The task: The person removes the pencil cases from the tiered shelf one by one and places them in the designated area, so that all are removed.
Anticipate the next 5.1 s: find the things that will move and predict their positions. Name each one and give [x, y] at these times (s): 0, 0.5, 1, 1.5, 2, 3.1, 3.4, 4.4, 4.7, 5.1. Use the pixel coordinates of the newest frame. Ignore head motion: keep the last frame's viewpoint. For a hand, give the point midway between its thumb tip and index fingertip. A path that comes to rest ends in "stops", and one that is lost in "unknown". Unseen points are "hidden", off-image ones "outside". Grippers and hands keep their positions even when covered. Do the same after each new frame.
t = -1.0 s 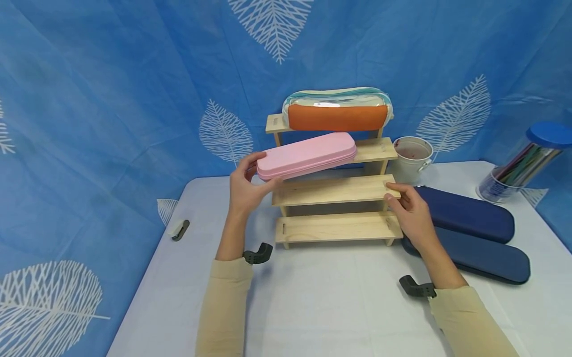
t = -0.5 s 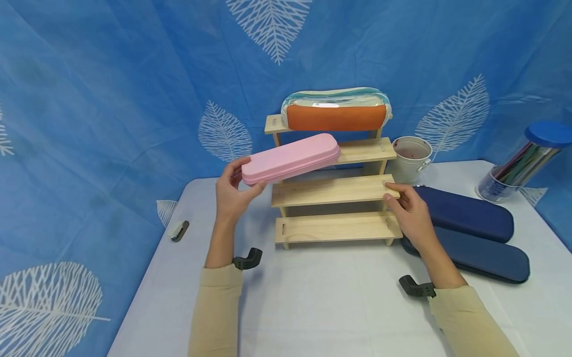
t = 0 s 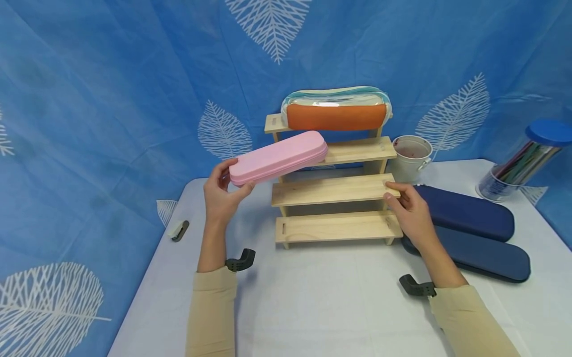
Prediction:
pink pencil case: [278, 159] [267, 158] [257, 162] [243, 167] [236, 171] [231, 184] [233, 187] [238, 196] stops
left hand: [245, 170] [235, 172] [226, 176] [211, 181] [204, 185] [205, 197] [207, 199] [215, 208] [216, 211] [216, 214]

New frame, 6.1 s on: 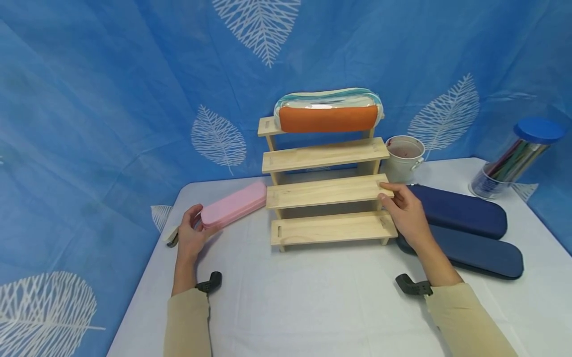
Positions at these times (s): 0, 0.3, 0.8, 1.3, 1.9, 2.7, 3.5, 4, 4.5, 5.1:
left hand: [210, 216] [210, 210] [210, 192] [225, 175] [239, 157] [257, 142] [269, 121] [279, 114] [290, 113] [290, 116]

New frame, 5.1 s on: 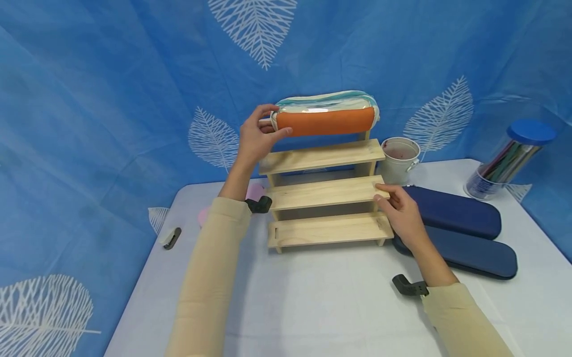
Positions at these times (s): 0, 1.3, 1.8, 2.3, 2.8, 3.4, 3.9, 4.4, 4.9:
orange and clear pencil pouch: [324, 114] [313, 124] [306, 130] [295, 135] [281, 142] [267, 152] [256, 164] [247, 176] [238, 186]
left hand: [286, 118] [272, 132] [263, 139] [251, 146] [237, 158] [224, 168] [215, 181] [207, 194] [194, 209]

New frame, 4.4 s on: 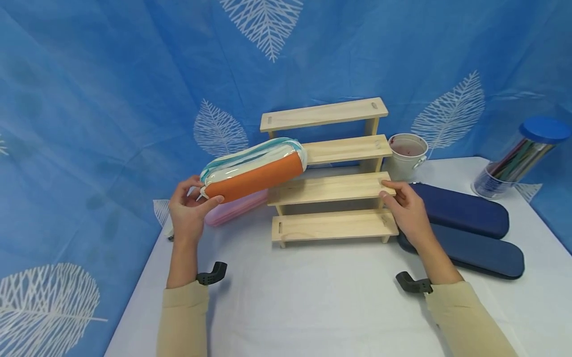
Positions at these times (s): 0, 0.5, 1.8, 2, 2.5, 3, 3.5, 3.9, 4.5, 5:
orange and clear pencil pouch: [253, 171] [243, 181] [214, 220] [210, 225] [222, 229] [223, 230] [227, 232] [229, 233] stops
left hand: [212, 189] [199, 203] [175, 245] [172, 249] [186, 250] [189, 251] [195, 254] [197, 257] [200, 258] [196, 253]

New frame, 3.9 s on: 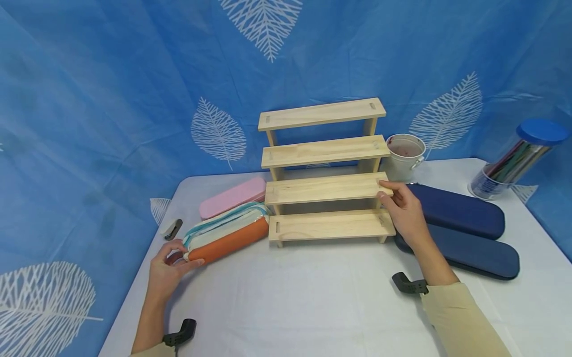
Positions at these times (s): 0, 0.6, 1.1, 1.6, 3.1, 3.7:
left hand: [194, 256] [197, 258] [193, 253] [213, 235] [264, 198] [265, 201]

